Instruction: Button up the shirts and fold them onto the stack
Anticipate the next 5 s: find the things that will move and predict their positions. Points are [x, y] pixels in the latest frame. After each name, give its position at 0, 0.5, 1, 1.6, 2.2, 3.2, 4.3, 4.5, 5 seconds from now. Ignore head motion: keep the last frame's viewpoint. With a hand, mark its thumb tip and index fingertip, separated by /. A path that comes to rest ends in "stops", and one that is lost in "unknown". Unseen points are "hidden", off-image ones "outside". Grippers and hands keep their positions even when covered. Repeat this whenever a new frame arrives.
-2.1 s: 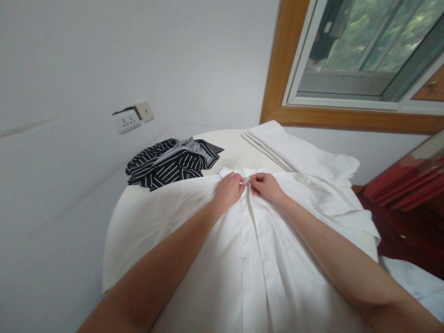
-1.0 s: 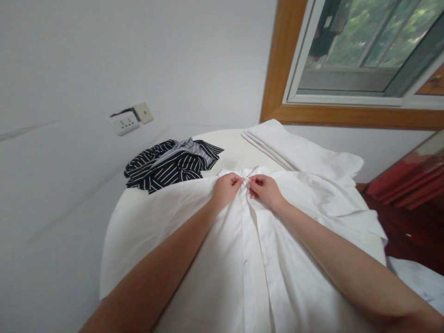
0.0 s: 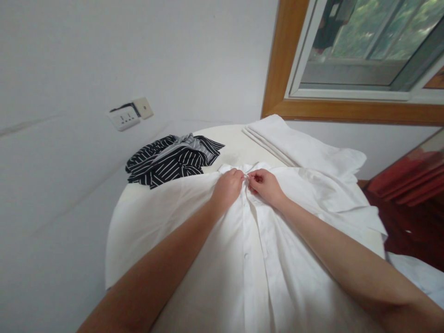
right hand: [248, 181]/[246, 182] [248, 179]/[246, 181] [249, 179]/[246, 181] [248, 181]/[244, 180] [249, 182]/[247, 183] [250, 188]/[249, 192] [250, 182]/[248, 181] stops

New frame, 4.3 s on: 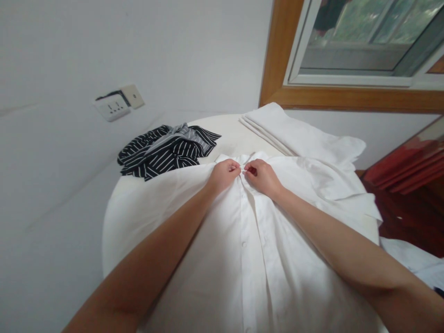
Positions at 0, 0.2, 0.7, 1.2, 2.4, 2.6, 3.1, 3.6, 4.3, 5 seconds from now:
white button-up shirt: [248, 240] [248, 241] [248, 241] [248, 241] [248, 241] [248, 241] [248, 241] [248, 240] [246, 232] [245, 226]
left hand: [239, 170]/[240, 169] [239, 170]/[240, 169] [239, 172]/[238, 164] [239, 171]/[238, 165] [241, 170]/[240, 161] [239, 170]/[239, 161] [242, 170]/[243, 162] [227, 158]/[226, 154] [223, 142]/[218, 143] [225, 147]/[229, 143]
right hand: [247, 172]/[245, 171] [247, 172]/[245, 172] [247, 174]/[244, 172] [247, 173]/[245, 174] [247, 172]/[244, 171] [246, 169]/[245, 171] [245, 164]/[246, 170] [262, 154]/[260, 156] [272, 136]/[273, 135] [261, 142]/[259, 140]

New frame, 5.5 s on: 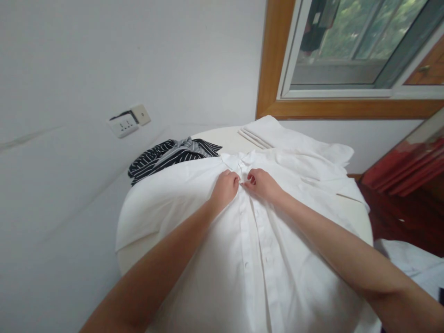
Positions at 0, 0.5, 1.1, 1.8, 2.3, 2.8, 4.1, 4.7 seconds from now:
left hand: [237, 179]/[239, 182] [242, 182]/[239, 182] [240, 177]/[239, 183] [238, 178]/[239, 182] [238, 179]/[238, 184] [239, 179]/[239, 186] [239, 177]/[239, 179] [237, 180]/[240, 170]
right hand: [245, 183]/[247, 181] [250, 183]/[250, 186] [245, 181]/[245, 182] [244, 181]/[244, 182] [241, 182]/[244, 182] [243, 183]/[244, 185] [243, 173]/[244, 181] [252, 177]/[252, 170]

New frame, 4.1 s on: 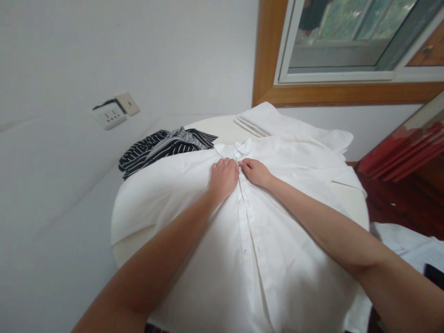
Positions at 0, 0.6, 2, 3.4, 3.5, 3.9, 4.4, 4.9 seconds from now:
white button-up shirt: [245, 223] [244, 222] [245, 211] [246, 211] [246, 213] [249, 214] stops
left hand: [236, 168]/[236, 170] [234, 171]/[237, 160] [231, 148]/[229, 141] [231, 145]/[232, 142] [231, 154]/[232, 151] [232, 166]/[232, 157] [231, 166]/[232, 157] [240, 181]/[238, 183]
right hand: [240, 163]/[241, 172] [249, 167]/[249, 160] unknown

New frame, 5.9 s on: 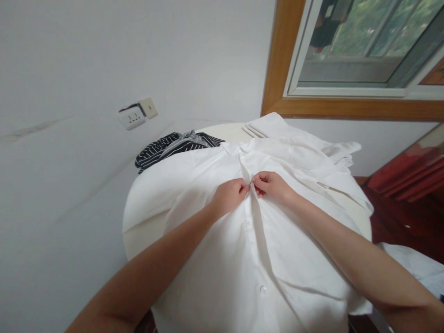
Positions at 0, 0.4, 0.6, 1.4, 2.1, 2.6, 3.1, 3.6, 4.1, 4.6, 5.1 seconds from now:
left hand: [246, 187]/[244, 192] [245, 186]/[245, 191] [246, 187]/[245, 192] [245, 188]/[245, 192] [244, 189]/[245, 192] [245, 187]/[244, 194] [244, 186]/[244, 192] [245, 186]/[245, 193] [242, 189]/[243, 192] [240, 184]/[243, 177] [241, 185]/[244, 175]
right hand: [251, 182]/[253, 186] [251, 189]/[252, 190] [251, 189]/[252, 191] [250, 190]/[252, 192] [249, 190]/[250, 191] [250, 189]/[249, 191] [249, 189]/[250, 191] [249, 185]/[249, 189] [248, 183]/[249, 190] [257, 178]/[256, 181] [250, 186]/[246, 175]

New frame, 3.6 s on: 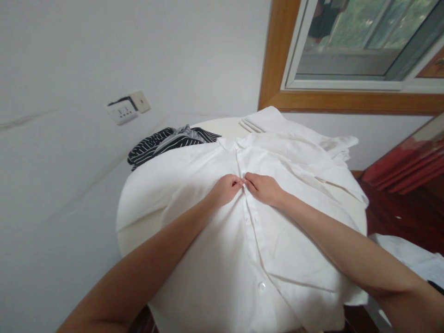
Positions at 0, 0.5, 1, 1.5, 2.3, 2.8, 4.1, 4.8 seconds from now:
left hand: [242, 182]/[242, 189] [239, 185]/[241, 188] [237, 180]/[240, 173] [238, 181]/[241, 171] [234, 168]/[235, 158] [240, 191]/[241, 193] [243, 196]/[241, 198] [244, 196]/[240, 202]
right hand: [246, 181]/[246, 185] [245, 180]/[247, 186] [255, 174]/[253, 177] [247, 182]/[243, 171] [243, 169]/[241, 159] [251, 170]/[246, 164] [251, 203]/[253, 203] [254, 194]/[254, 197]

